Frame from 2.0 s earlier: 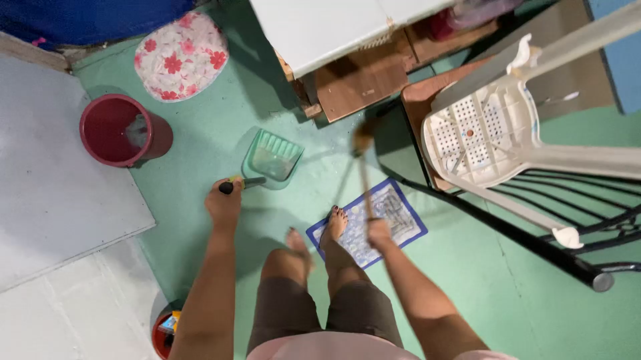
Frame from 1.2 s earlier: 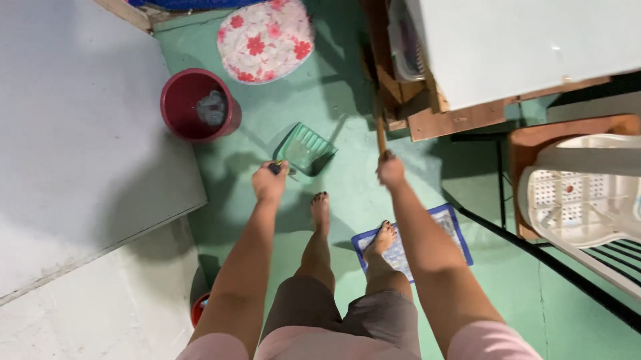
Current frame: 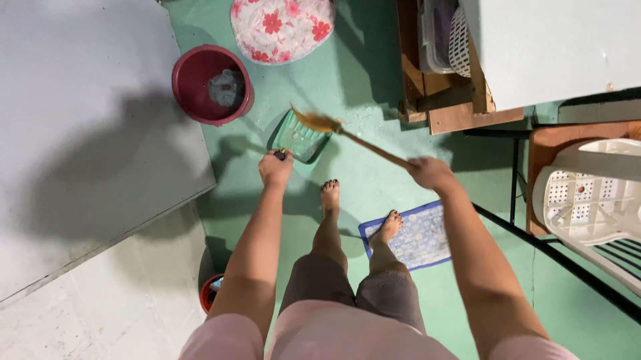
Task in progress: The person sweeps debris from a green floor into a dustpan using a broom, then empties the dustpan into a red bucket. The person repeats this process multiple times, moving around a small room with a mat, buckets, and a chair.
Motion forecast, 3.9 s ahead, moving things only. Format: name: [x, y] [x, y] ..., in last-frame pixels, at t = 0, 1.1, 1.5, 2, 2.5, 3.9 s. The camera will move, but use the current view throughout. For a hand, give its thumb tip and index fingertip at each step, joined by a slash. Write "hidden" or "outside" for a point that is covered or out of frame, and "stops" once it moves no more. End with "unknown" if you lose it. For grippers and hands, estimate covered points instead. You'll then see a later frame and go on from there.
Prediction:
straw broom with wooden handle: [356, 139] [379, 167] [383, 174] [429, 184] [417, 182] [491, 178]
green long-handled dustpan: [299, 138] [304, 149] [323, 154] [356, 143] [357, 141] [457, 130]
left hand: [291, 150]/[282, 153] [291, 167]/[280, 163] [316, 164]/[304, 162] [350, 151]/[340, 149] [342, 157]/[330, 150] [444, 142]/[430, 136]
right hand: [407, 168]/[408, 159] [399, 229]/[400, 222] [413, 265]/[415, 253] [434, 239]/[433, 237] [423, 257]/[427, 244] [484, 232]/[488, 224]

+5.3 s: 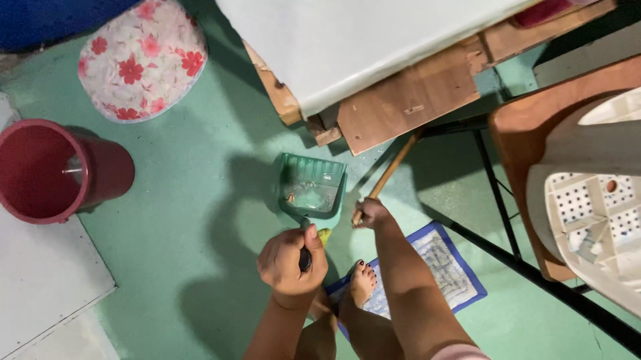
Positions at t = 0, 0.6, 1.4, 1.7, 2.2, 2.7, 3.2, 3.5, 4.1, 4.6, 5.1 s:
straw broom with wooden handle: [396, 163] [402, 154] [384, 183] [401, 148] [396, 154] [393, 179] [412, 230] [475, 265] [407, 319] [350, 212] [195, 141]
green long-handled dustpan: [311, 187] [309, 151] [314, 154] [305, 139] [307, 141] [306, 164] [309, 193] [296, 256] [290, 280] [208, 300] [132, 291]
left hand: [311, 225]/[304, 240] [323, 180]/[316, 190] [318, 168]/[311, 175] [327, 146]/[319, 155] [322, 153]/[311, 162] [320, 176]/[313, 185] [308, 255]/[294, 254] [263, 306]/[254, 310] [265, 323]/[250, 312] outside [138, 342]/[137, 347]
right hand: [356, 203]/[358, 201] [372, 186]/[370, 184] [396, 235]/[398, 227] [382, 165]/[389, 158] [396, 179]/[404, 160] [441, 250]/[440, 240] [475, 338]/[479, 326] outside outside [410, 272]/[414, 273] [322, 201]/[313, 162]

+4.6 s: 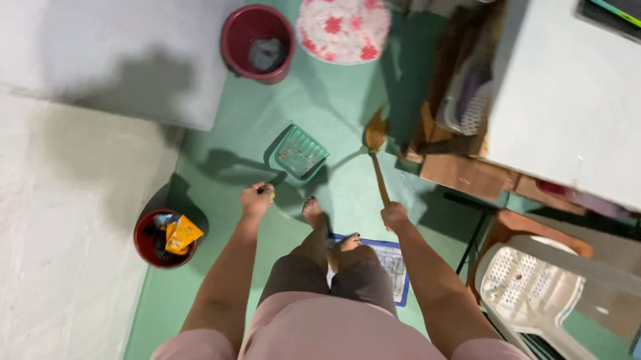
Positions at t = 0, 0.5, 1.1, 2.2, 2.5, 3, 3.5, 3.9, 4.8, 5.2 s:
straw broom with wooden handle: [377, 168] [350, 89] [314, 95] [251, 83] [282, 140] [270, 127] [236, 172] [196, 167] [149, 155] [124, 148]
green long-handled dustpan: [299, 155] [273, 130] [260, 114] [242, 161] [244, 178] [237, 196] [216, 199] [203, 204] [208, 190] [208, 190]
white door with metal knob: [120, 58] [120, 58] [120, 58] [120, 58] [120, 58] [120, 58] [120, 58] [120, 58] outside outside
left hand: [273, 184]/[268, 182] [257, 151]/[250, 154] [251, 118]/[244, 123] [245, 184]/[243, 191] [251, 193]/[246, 201] [231, 219]/[224, 226] [205, 214]/[202, 218] [204, 221]/[214, 226] [115, 80]/[80, 62] [95, 59]/[77, 53]
right hand: [384, 211]/[385, 215] [384, 144]/[388, 129] [377, 104]/[381, 97] [286, 93]/[287, 94] [326, 115]/[328, 112] [321, 121]/[314, 112] [290, 159]/[288, 159] [241, 181]/[245, 179] [174, 168]/[177, 178] [143, 169]/[137, 173]

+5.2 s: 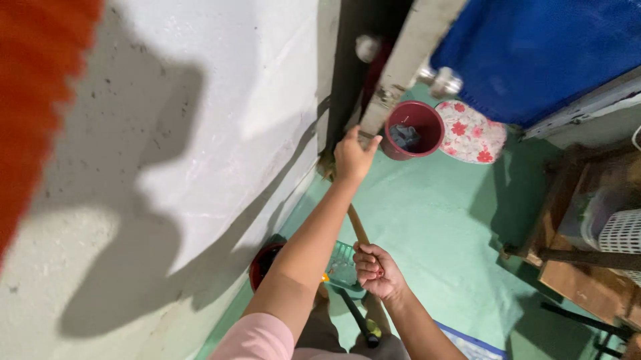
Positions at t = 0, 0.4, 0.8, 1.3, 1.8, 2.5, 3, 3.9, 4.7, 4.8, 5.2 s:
straw broom with wooden handle: [354, 218] [343, 163] [342, 179] [354, 150] [332, 208] [360, 236] [384, 219] [405, 232] [376, 254] [389, 267] [444, 316]
green long-handled dustpan: [345, 269] [345, 269] [345, 269] [345, 269] [345, 269] [345, 269] [345, 269] [353, 263] [344, 276] [343, 276] [337, 309]
white door with metal knob: [406, 60] [449, 69] [440, 71] [443, 101] [403, 108] [362, 112] [347, 117] [341, 158] stops
left hand: [380, 138]/[355, 125] [373, 168]/[360, 148] [359, 187]/[351, 150] [354, 178]/[370, 154] [351, 164]/[370, 144] [373, 156]/[375, 134] [359, 176]/[352, 152] [375, 322]/[358, 297] [361, 307]/[356, 306] [358, 311]/[350, 308] [335, 338]/[331, 335]
right hand: [364, 245]/[360, 248] [339, 205]/[331, 206] [355, 191]/[343, 192] [338, 171]/[339, 174] [332, 236]/[338, 224] [391, 284]/[391, 273] [412, 251]/[412, 249] [451, 254]/[446, 247] [424, 281]/[418, 273] [439, 291]/[431, 284] outside

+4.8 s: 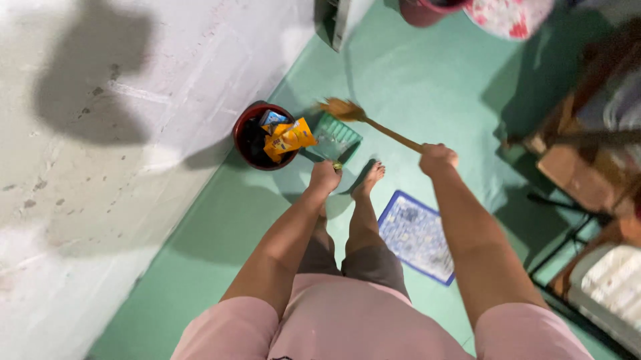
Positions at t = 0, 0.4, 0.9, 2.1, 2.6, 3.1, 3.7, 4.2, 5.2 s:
straw broom with wooden handle: [381, 128] [430, 186] [353, 217] [350, 194] [370, 225] [311, 253] [298, 229] [306, 228] [319, 236]
green long-handled dustpan: [334, 140] [323, 170] [312, 174] [283, 233] [285, 228] [280, 229] [238, 219] [236, 167] [242, 147]
left hand: [342, 170]/[334, 168] [315, 189]/[312, 187] [307, 198]/[312, 200] [264, 270]/[267, 273] [276, 247]/[284, 248] [275, 254]/[280, 255] [243, 266]/[248, 268] [278, 253]/[276, 252] [283, 243]/[262, 232]
right hand: [430, 155]/[424, 150] [469, 240]/[469, 238] [388, 264]/[391, 262] [388, 236]/[392, 230] [408, 277]/[406, 266] [375, 314]/[370, 302] [365, 309]/[364, 289] [372, 296]/[365, 280] [388, 294]/[381, 282]

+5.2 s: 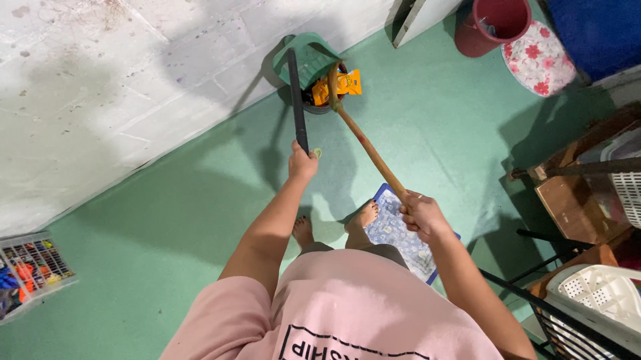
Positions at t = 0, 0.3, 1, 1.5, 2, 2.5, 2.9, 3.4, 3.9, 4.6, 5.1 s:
straw broom with wooden handle: [361, 136] [358, 146] [343, 114] [333, 104] [336, 106] [341, 115] [348, 118] [355, 117] [357, 120] [337, 139] [321, 156]
green long-handled dustpan: [303, 60] [305, 58] [311, 61] [313, 64] [311, 64] [310, 69] [304, 62] [298, 57] [298, 58] [285, 70] [246, 87]
left hand: [310, 152]/[292, 139] [310, 143]/[293, 133] [308, 145]/[293, 136] [308, 144]/[294, 135] [305, 143]/[292, 135] [298, 136]/[289, 133] [294, 137]/[284, 132] [295, 139]/[280, 128] [295, 138]/[279, 127] [270, 140]/[269, 141] [233, 155]/[233, 158]
right hand: [406, 193]/[397, 191] [416, 207]/[410, 204] [391, 160]/[372, 159] [383, 155]/[366, 154] [393, 164]/[374, 160] [400, 181]/[379, 173] [400, 175]/[382, 171] [398, 164]/[382, 163] [403, 171]/[384, 168] [398, 180]/[397, 193] [409, 185]/[397, 177]

